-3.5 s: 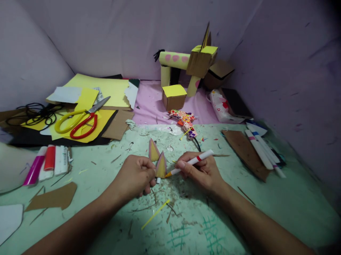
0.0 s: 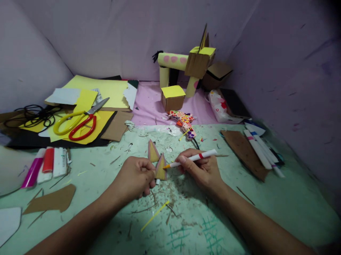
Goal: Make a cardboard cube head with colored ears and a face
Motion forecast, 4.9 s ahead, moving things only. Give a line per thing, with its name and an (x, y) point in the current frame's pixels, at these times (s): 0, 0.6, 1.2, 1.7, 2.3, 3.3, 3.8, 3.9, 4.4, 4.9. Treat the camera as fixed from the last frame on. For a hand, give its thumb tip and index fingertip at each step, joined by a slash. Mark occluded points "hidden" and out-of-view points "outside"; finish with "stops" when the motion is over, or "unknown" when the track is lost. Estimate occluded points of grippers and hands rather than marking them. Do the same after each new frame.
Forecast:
white marker with yellow tip and red band: (191, 159) (190, 160) (190, 157) (189, 159) (187, 161) (190, 157) (187, 161) (189, 159) (202, 148) (185, 153)
yellow and pink cardboard ear: (161, 169) (160, 169) (160, 169) (160, 168) (160, 168) (160, 168) (160, 167) (160, 167) (138, 141) (139, 153)
left hand: (154, 173)/(156, 176) (153, 173)/(156, 176) (153, 173)/(155, 176) (152, 173)/(156, 176) (153, 174)/(156, 176) (154, 173)/(156, 175) (153, 174)/(155, 176) (153, 174)/(155, 175) (137, 150)/(135, 152) (134, 159)/(135, 160)
right hand: (178, 157)/(177, 164) (178, 158)/(177, 164) (179, 157)/(178, 163) (177, 158)/(175, 165) (175, 161)/(173, 168) (178, 155)/(176, 161) (175, 160)/(174, 167) (176, 158)/(175, 166) (192, 145)/(185, 145) (174, 155)/(173, 141)

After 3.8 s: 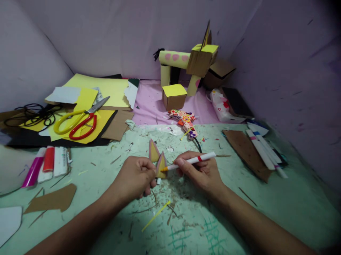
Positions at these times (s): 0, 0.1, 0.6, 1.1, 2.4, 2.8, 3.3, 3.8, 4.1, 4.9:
white marker with yellow tip and red band: (189, 161) (191, 159) (205, 148) (187, 153) (178, 144) (171, 148) (170, 150) (168, 153) (170, 151) (167, 155)
yellow and pink cardboard ear: (161, 167) (161, 167) (139, 141) (140, 152) (142, 156) stops
left hand: (154, 174)/(156, 176) (154, 174)/(156, 175) (138, 150)/(136, 152) (135, 159)/(135, 159) (136, 160)/(138, 163) (136, 163)/(138, 163) stops
right hand: (176, 160)/(175, 167) (178, 158)/(176, 166) (194, 145)/(187, 145) (175, 155)/(174, 140) (171, 144)/(165, 143) (164, 148)/(156, 148) (162, 153)/(154, 152) (161, 155)/(154, 157) (162, 153)/(154, 152) (160, 158)/(153, 158)

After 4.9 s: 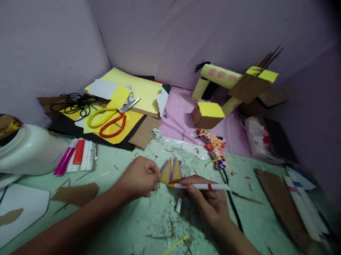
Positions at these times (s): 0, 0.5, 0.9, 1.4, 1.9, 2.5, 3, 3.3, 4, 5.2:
white marker with yellow tip and red band: (198, 186) (199, 187) (197, 190) (197, 190) (194, 192) (199, 187) (202, 186) (200, 184) (198, 189) (192, 177)
yellow and pink cardboard ear: (166, 173) (166, 173) (166, 173) (166, 173) (167, 173) (167, 173) (167, 173) (167, 174) (167, 173) (170, 167)
left hand: (157, 179)/(160, 178) (157, 179)/(160, 179) (157, 179)/(160, 179) (157, 178)/(160, 179) (157, 177)/(160, 179) (158, 178)/(160, 179) (158, 179)/(160, 179) (159, 178)/(160, 179) (157, 178)/(159, 179) (158, 168)/(159, 160)
right hand: (188, 185)/(182, 184) (188, 185)/(181, 182) (186, 189)/(178, 186) (186, 190)/(176, 185) (184, 192)/(175, 187) (188, 184)/(180, 180) (190, 182)/(183, 177) (190, 182)/(182, 178) (189, 189)/(181, 185) (184, 189)/(184, 172)

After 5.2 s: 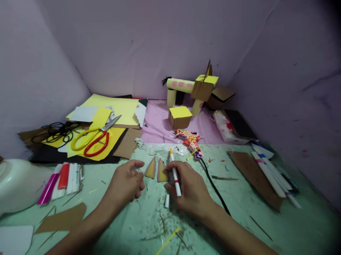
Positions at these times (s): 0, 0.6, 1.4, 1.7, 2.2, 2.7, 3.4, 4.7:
white marker with yellow tip and red band: (175, 174) (175, 176) (179, 178) (182, 177) (190, 169) (187, 173) (187, 175) (185, 176)
left hand: (143, 173)/(145, 166) (156, 183)/(159, 186) (161, 181)/(159, 186) (159, 181)/(158, 188) (156, 188)/(157, 192) stops
right hand: (171, 186)/(167, 170) (173, 183)/(169, 175) (174, 183)/(172, 178) (176, 176)/(173, 172) (185, 165)/(177, 167) (180, 170)/(174, 176) (179, 171)/(175, 179) (177, 172)/(173, 180)

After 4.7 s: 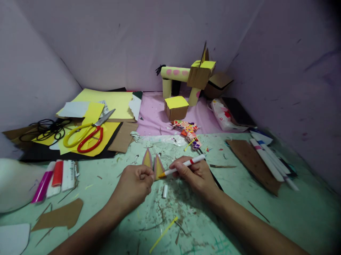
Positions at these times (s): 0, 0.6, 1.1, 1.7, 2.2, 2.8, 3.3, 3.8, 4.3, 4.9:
white marker with yellow tip and red band: (182, 166) (186, 165) (194, 157) (172, 152) stops
yellow and pink cardboard ear: (147, 159) (147, 159) (147, 159) (147, 159) (147, 160) (145, 160) (144, 160) (143, 158) (146, 159) (171, 177)
yellow and pink cardboard ear: (158, 169) (158, 169) (158, 167) (128, 150) (127, 148) (127, 147) (125, 150) (121, 149) (113, 148) (155, 180)
left hand: (154, 178)/(155, 182) (154, 179)/(155, 183) (155, 174)/(153, 177) (126, 158)/(123, 163) (126, 147)/(126, 157) (125, 147)/(126, 157) (124, 155)/(117, 161) (117, 158)/(115, 159) (109, 157)/(105, 160) (143, 185)/(143, 186)
right hand: (174, 163)/(170, 170) (177, 160)/(173, 170) (187, 154)/(179, 158) (184, 164)/(165, 149) (150, 164)/(153, 155) (150, 165)/(151, 157) (148, 168)/(146, 152) (151, 158)/(147, 156) (139, 149)/(143, 152) (174, 164)/(177, 164)

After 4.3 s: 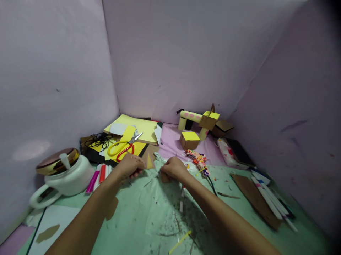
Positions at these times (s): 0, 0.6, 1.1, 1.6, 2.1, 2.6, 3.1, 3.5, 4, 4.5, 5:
yellow and pink cardboard ear: (164, 176) (189, 192) (191, 201) (190, 201) (191, 201) (191, 202) (191, 200) (191, 198) (193, 196) (184, 195) (181, 196)
yellow and pink cardboard ear: (149, 161) (179, 190) (183, 197) (182, 197) (183, 198) (183, 198) (183, 197) (183, 195) (182, 195) (181, 194) hidden
left hand: (145, 167)/(143, 168) (171, 192)/(170, 193) (179, 198)/(175, 200) stops
right hand: (161, 167)/(163, 170) (193, 180)/(194, 182) (192, 187)/(192, 188) (191, 188)/(191, 188) (188, 189)/(187, 184) (188, 188)/(186, 185) (187, 186)/(186, 185) (187, 185)/(186, 183) (188, 183)/(189, 182) (184, 182)/(188, 184) (182, 183)/(183, 182)

